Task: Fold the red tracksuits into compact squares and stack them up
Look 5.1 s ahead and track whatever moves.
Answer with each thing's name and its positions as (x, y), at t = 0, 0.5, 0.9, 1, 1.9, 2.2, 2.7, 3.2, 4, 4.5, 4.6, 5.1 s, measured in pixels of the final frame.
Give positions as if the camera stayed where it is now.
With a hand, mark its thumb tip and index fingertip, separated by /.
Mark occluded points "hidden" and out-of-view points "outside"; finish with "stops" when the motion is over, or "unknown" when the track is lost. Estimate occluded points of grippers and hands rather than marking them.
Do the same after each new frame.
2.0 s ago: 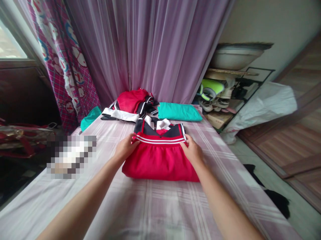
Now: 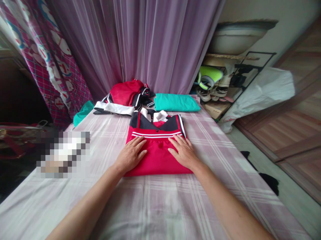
folded red tracksuit jacket: (157, 147) (157, 146) (152, 142) (152, 142) (152, 142) (152, 142) (152, 142) (152, 142) (157, 143) stops
left hand: (146, 151)/(147, 141) (148, 154)/(152, 145) (143, 147)/(134, 156) (137, 142)/(131, 153) (113, 133)/(132, 131) (113, 133)/(133, 131) (112, 132)/(133, 131) (117, 133)/(133, 132) (146, 165)/(151, 148) (144, 160)/(148, 144) stops
right hand: (170, 148)/(168, 139) (168, 149)/(165, 147) (160, 145)/(168, 152) (160, 146)/(168, 152) (159, 146)/(167, 153) (159, 147)/(167, 154) (186, 126)/(171, 124) (158, 145)/(156, 133) (157, 147)/(155, 137) stops

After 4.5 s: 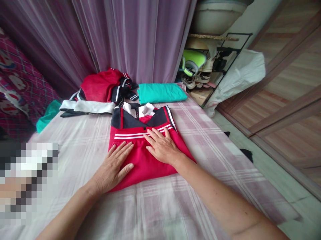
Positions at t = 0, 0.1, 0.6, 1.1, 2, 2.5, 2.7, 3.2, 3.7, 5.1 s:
folded red tracksuit jacket: (144, 145) (144, 145) (145, 144) (144, 143) (145, 151) (148, 181) (151, 149) (146, 134) stops
right hand: (147, 146)/(143, 135) (147, 147)/(143, 135) (146, 146)/(143, 135) (147, 146)/(143, 135) (188, 161)/(177, 152) (208, 159)/(198, 156) (190, 119)/(186, 114) (165, 120)/(165, 118) (144, 126)/(145, 118) (147, 159)/(143, 147)

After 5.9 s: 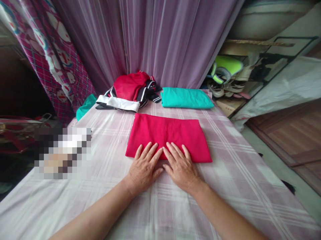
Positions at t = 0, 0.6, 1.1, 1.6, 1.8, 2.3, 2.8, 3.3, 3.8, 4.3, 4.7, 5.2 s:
left hand: (162, 168)/(163, 149) (161, 167)/(163, 149) (160, 166)/(163, 149) (158, 165)/(165, 150) (159, 165)/(165, 150) (159, 165)/(164, 150) (159, 165)/(164, 150) (159, 166)/(164, 150) (159, 166)/(165, 150) (158, 164)/(162, 148) (146, 151)/(155, 154) (149, 153)/(151, 153)

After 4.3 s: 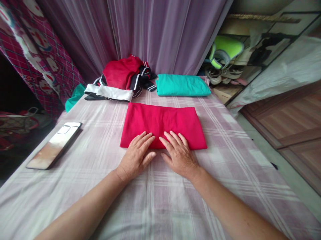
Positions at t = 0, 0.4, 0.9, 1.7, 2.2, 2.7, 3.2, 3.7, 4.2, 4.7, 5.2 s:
folded red tracksuit jacket: (163, 127) (163, 127) (163, 127) (163, 127) (163, 127) (163, 127) (163, 129) (160, 126) (183, 64) (183, 81) (183, 81)
left hand: (153, 153)/(156, 137) (140, 142)/(150, 144) (143, 143)/(145, 143) (138, 143)/(129, 153) (136, 138)/(129, 147) (126, 131)/(121, 137) (126, 131)/(125, 129) (126, 124)/(130, 119) (151, 61)/(151, 49) (146, 108)/(146, 103) (131, 105)/(130, 99)
right hand: (163, 152)/(159, 138) (164, 151)/(159, 138) (166, 148)/(162, 138) (172, 145)/(185, 155) (175, 140)/(179, 148) (187, 134)/(194, 143) (193, 132)/(195, 138) (192, 123)/(191, 125) (219, 54)/(221, 55) (198, 104)/(198, 101) (168, 119)/(165, 117)

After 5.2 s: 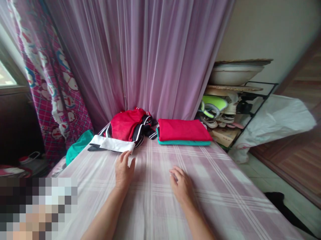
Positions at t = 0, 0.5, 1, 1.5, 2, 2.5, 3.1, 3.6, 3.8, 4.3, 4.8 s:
red jacket with navy sleeves and white collar: (125, 127) (125, 128) (127, 144) (124, 163) (120, 179) (126, 171) (125, 171) (153, 183) (154, 182) (155, 181) (157, 178)
left hand: (133, 159)/(133, 151) (129, 153)/(132, 152) (132, 191)/(135, 190) (141, 233)/(142, 232) outside (95, 214)/(95, 201) (85, 203)/(92, 194) (201, 230)/(198, 213) (154, 212)/(157, 203) (135, 208)/(140, 195) (140, 195)/(145, 193)
right hand: (172, 175)/(169, 171) (173, 173)/(169, 171) (175, 171)/(169, 170) (178, 196)/(172, 194) (186, 224)/(178, 219) (185, 225)/(176, 215) (174, 234)/(166, 220) (239, 225)/(227, 206) (220, 216)/(213, 199) (202, 212)/(201, 213) (193, 192)/(195, 184)

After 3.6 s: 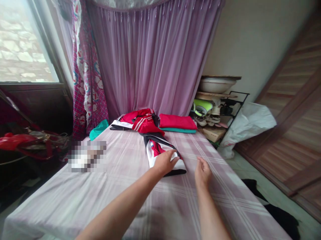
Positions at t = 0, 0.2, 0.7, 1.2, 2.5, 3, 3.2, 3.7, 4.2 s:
red jacket with navy sleeves and white collar: (154, 139) (155, 141) (156, 142) (156, 143) (166, 151) (164, 133) (164, 133) (165, 135) (165, 138)
left hand: (178, 157)/(177, 153) (154, 154)/(156, 152) (143, 156)/(146, 152) (146, 150)/(149, 151) unknown
right hand: (198, 160)/(196, 157) (190, 159)/(189, 155) (182, 161)/(182, 164) (178, 152)/(181, 150) (195, 138)/(192, 138) (172, 149)/(171, 142) (168, 146)/(166, 145) (190, 150)/(199, 155) (186, 159)/(184, 156)

